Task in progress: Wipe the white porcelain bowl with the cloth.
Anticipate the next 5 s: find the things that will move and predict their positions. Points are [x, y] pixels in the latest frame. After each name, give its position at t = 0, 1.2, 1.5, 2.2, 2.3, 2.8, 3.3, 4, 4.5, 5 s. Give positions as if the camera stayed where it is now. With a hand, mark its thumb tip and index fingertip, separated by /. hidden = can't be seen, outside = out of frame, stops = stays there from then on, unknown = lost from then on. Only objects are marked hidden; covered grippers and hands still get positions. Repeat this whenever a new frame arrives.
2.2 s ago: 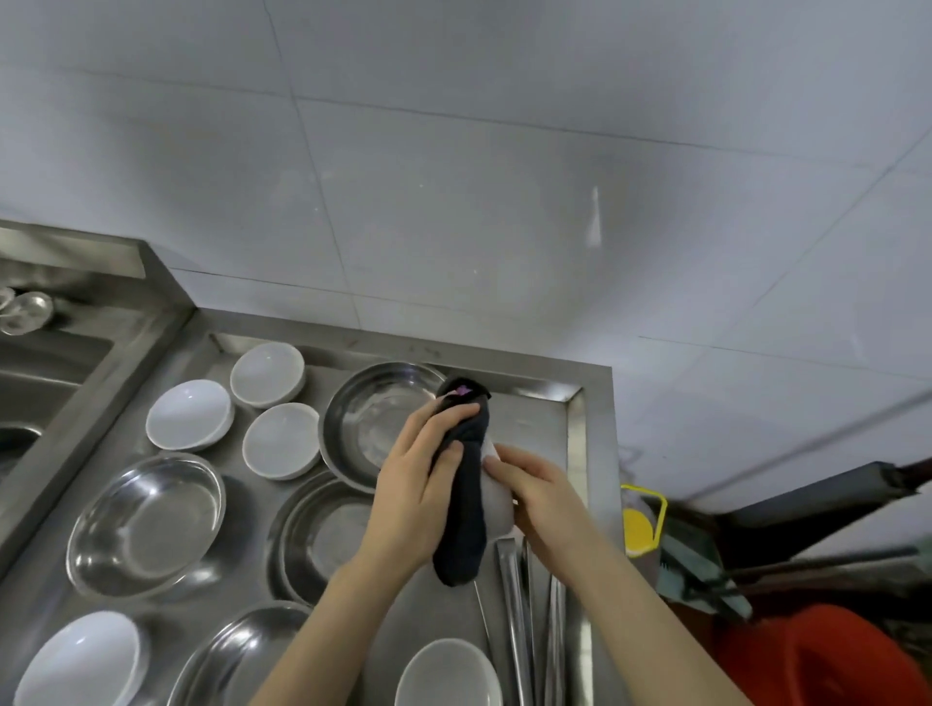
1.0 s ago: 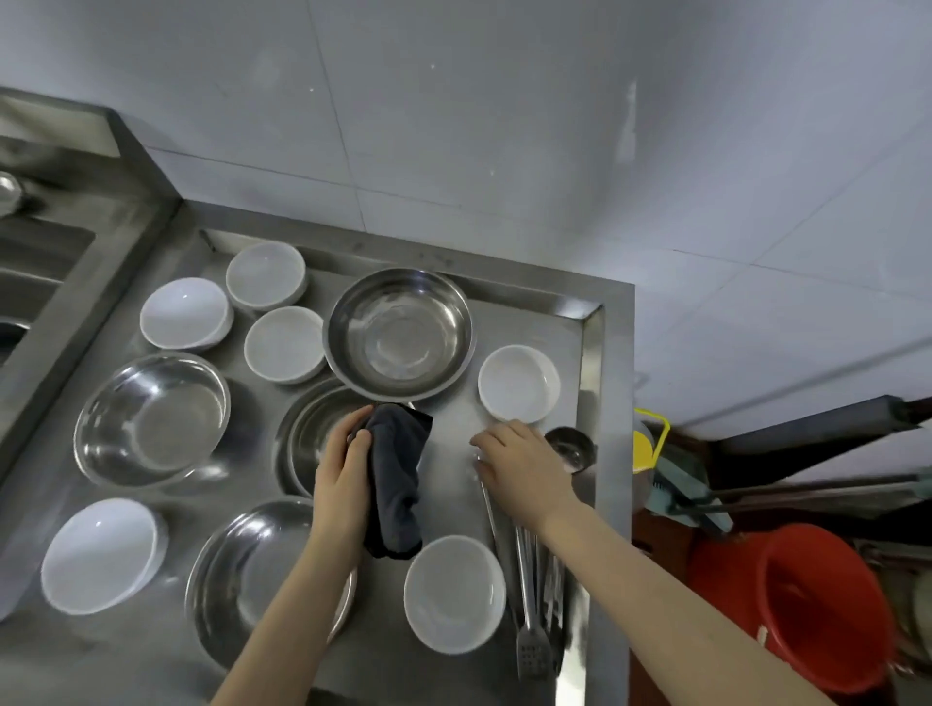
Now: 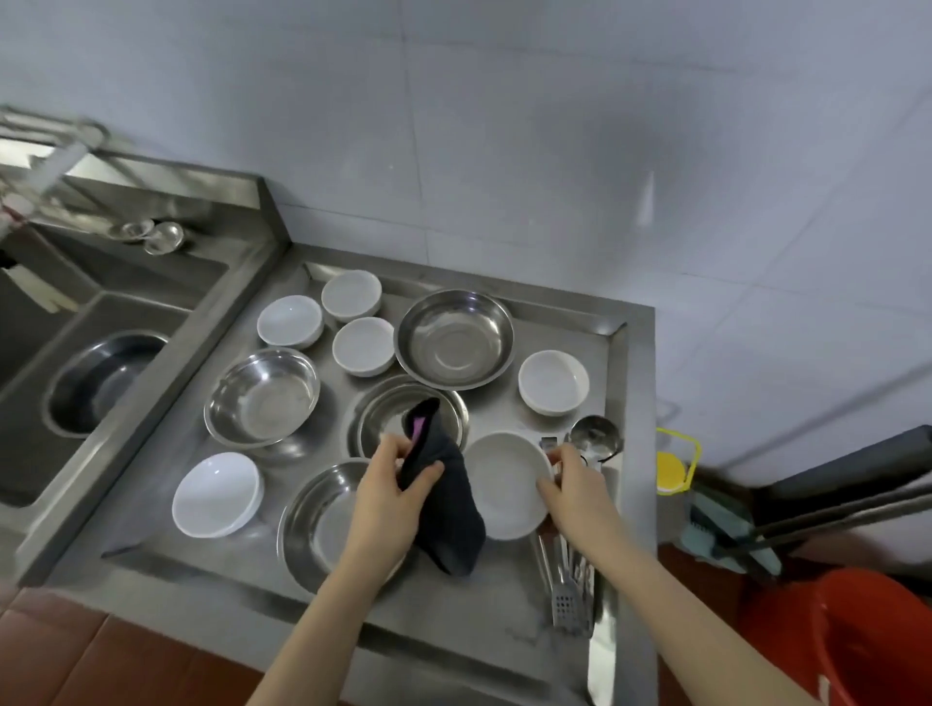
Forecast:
purple and dark gray cloth: [443, 491] [503, 327] [516, 341] [530, 335] [536, 335] [501, 342] [510, 340] [502, 338] [518, 295] [538, 329]
white porcelain bowl: [505, 485] [585, 346] [557, 394] [573, 392] [582, 390] [568, 363] [573, 320] [569, 316] [598, 317] [589, 380]
left hand: [437, 464]/[425, 462] [555, 394]/[552, 365] [494, 384]/[529, 352] [507, 371]/[543, 348] [507, 370]/[546, 351] [504, 379]/[520, 347] [541, 372]/[538, 330] [526, 363]/[527, 329] [534, 342]/[546, 300] [522, 366]/[556, 339]
right hand: [544, 476]/[544, 467] [593, 387]/[611, 340] [591, 406]/[582, 347] [618, 369]/[577, 337] [619, 356]/[575, 335] [601, 390]/[588, 309] [610, 356]/[616, 277] [579, 362]/[623, 284] [630, 341]/[630, 265] [621, 347]/[576, 293]

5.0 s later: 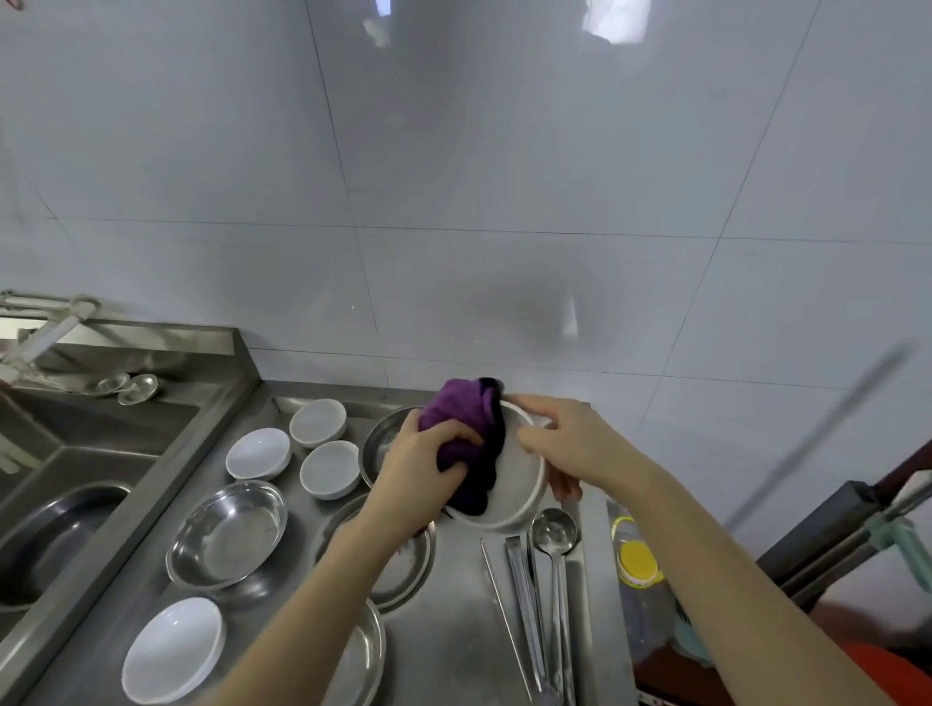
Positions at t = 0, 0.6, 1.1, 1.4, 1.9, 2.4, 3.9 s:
purple and dark gray cloth: [467, 432] [461, 444] [452, 439] [449, 441] [466, 469] [470, 472] [426, 469]
white porcelain bowl: [504, 467] [494, 489] [497, 468] [494, 465] [500, 500] [503, 517] [474, 457]
left hand: [459, 465]/[482, 439] [447, 480]/[476, 455] [455, 473]/[473, 440] [447, 474]/[465, 441] [453, 500]/[479, 473] [456, 506]/[480, 479] [444, 499]/[447, 466]
right hand: [529, 439]/[490, 401] [525, 478]/[481, 432] [523, 469]/[495, 438] [498, 441]/[498, 414] [535, 490]/[493, 452] [524, 487]/[497, 474] [483, 494]/[494, 439]

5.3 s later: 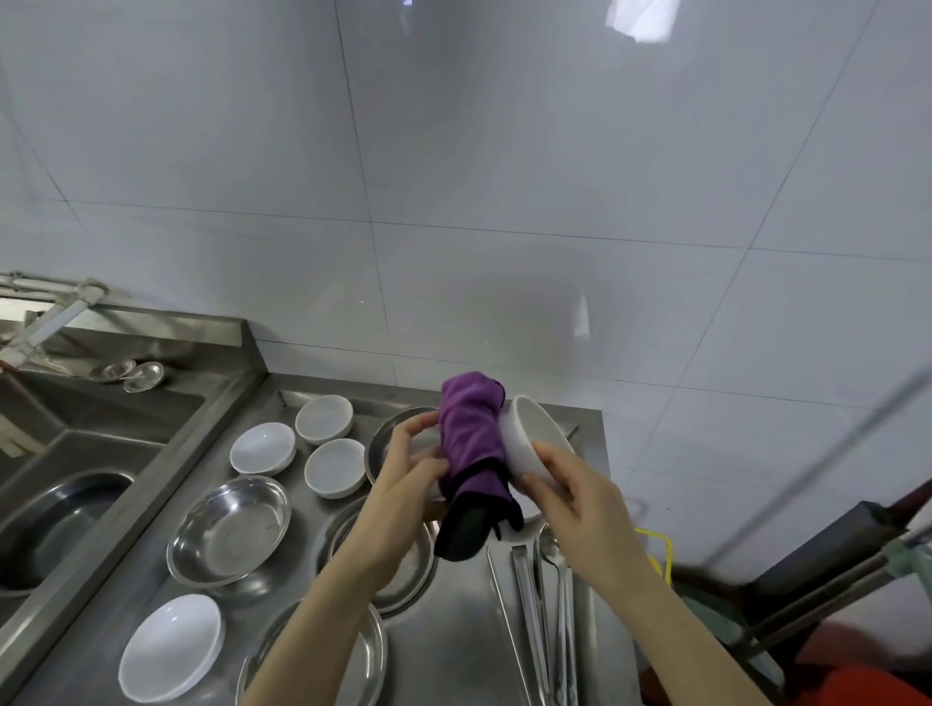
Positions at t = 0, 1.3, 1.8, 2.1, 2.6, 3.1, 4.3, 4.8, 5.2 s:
purple and dark gray cloth: [473, 459] [483, 468] [466, 435] [455, 447] [457, 431] [462, 432] [420, 536] [353, 586] [343, 619]
white porcelain bowl: [532, 443] [512, 400] [507, 415] [481, 434] [486, 433] [496, 446] [422, 476] [412, 550] [436, 643]
left hand: [450, 452]/[454, 416] [475, 465]/[450, 403] [465, 448]/[466, 393] [434, 424]/[444, 381] [445, 421]/[447, 373] [467, 441]/[476, 388] [391, 492]/[397, 452] [315, 542]/[343, 527] [293, 569]/[333, 563]
right hand: [522, 477]/[514, 465] [539, 406]/[515, 373] [520, 424]/[497, 391] [490, 466]/[464, 438] [489, 465]/[466, 440] [498, 474]/[471, 453] [428, 521]/[410, 484] [435, 609]/[417, 583] [452, 698]/[429, 674]

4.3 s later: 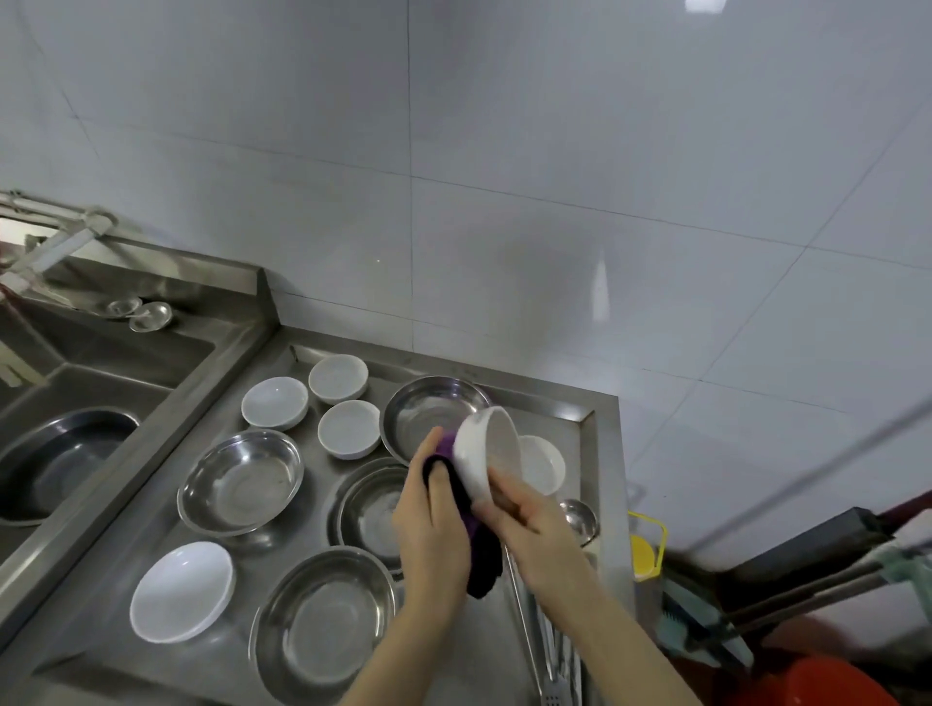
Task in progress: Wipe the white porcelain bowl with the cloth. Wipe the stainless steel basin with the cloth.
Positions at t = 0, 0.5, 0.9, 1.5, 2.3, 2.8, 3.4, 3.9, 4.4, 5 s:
purple and dark gray cloth: [465, 512] [381, 553] [372, 585] outside [117, 684] [173, 513] [312, 466] [337, 435] [372, 450] [391, 441]
white porcelain bowl: [486, 456] [445, 522] [458, 614] [468, 692] [419, 652] stops
stainless steel basin: [323, 626] [323, 626] [323, 626] [323, 626] [298, 636] [273, 519] [272, 441] [324, 412] [314, 387] [359, 382]
left hand: [435, 465]/[444, 425] [343, 505]/[372, 494] [323, 531]/[363, 529] [145, 685]/[213, 642] [30, 608]/[100, 601] [152, 447]/[188, 455] [306, 499]/[361, 464] [351, 431]/[364, 389] [356, 440]/[409, 388] [358, 457]/[404, 431]
right hand: [474, 499]/[457, 460] [460, 581]/[443, 554] [469, 665]/[444, 640] outside [358, 658]/[375, 665] [338, 580]/[351, 557] [352, 502]/[353, 457] [389, 464]/[386, 444] [385, 451]/[383, 416] [424, 443]/[416, 422]

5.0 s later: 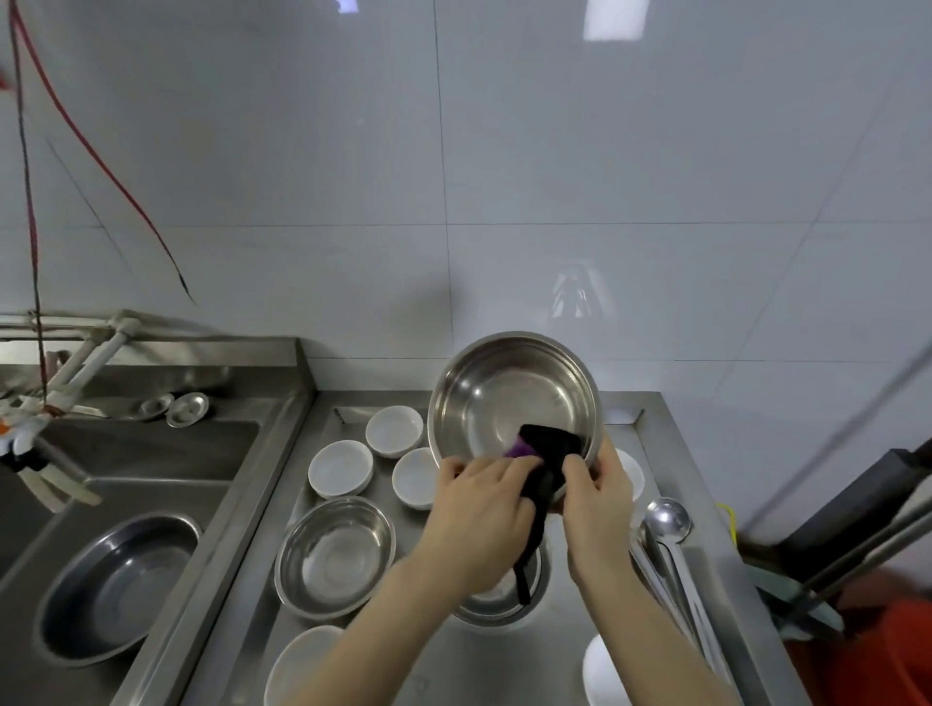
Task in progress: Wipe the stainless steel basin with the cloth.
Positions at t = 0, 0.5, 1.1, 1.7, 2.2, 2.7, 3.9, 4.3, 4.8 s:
purple and dark gray cloth: [539, 469] [513, 444] [472, 436] [478, 452] [500, 471] [464, 448] [474, 492] [453, 443] [472, 497]
stainless steel basin: [515, 416] [508, 392] [501, 424] [511, 426] [492, 400] [500, 435] [471, 428] [484, 442] [508, 483]
left hand: [520, 490]/[541, 458] [528, 453]/[511, 438] [458, 439]/[459, 407] [475, 444]/[473, 428] [481, 452]/[476, 440] [449, 439]/[461, 420] [447, 476]/[445, 456] [428, 441]/[442, 421] [451, 490]/[467, 465]
right hand: [567, 465]/[558, 445] [542, 464]/[551, 426] [556, 460]/[544, 416] [580, 456]/[551, 417] [524, 456]/[535, 417] [567, 459]/[544, 420] [507, 493]/[514, 442] [544, 468]/[520, 420] [571, 506]/[554, 482]

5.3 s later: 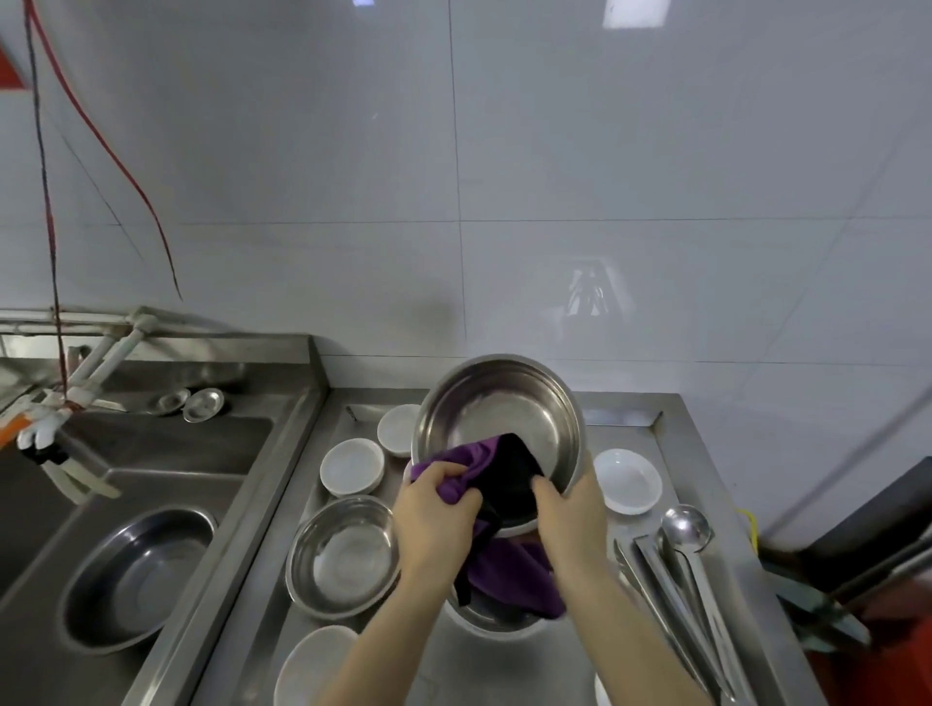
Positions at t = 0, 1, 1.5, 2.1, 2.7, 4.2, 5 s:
purple and dark gray cloth: [495, 502] [483, 519] [470, 494] [465, 467] [487, 515] [486, 497] [472, 481]
stainless steel basin: [499, 443] [499, 477] [479, 441] [501, 480] [533, 533] [528, 516] [505, 499]
left hand: [471, 486]/[468, 465] [473, 493]/[461, 478] [460, 470]/[451, 455] [448, 464]/[459, 442] [465, 518]/[485, 496] [461, 497]/[482, 484] [448, 482]/[465, 466]
right hand: [531, 484]/[553, 441] [565, 488]/[537, 456] [492, 493]/[515, 458] [567, 482]/[545, 466] [588, 501]/[574, 488] [578, 476]/[560, 471] [573, 486]/[545, 454]

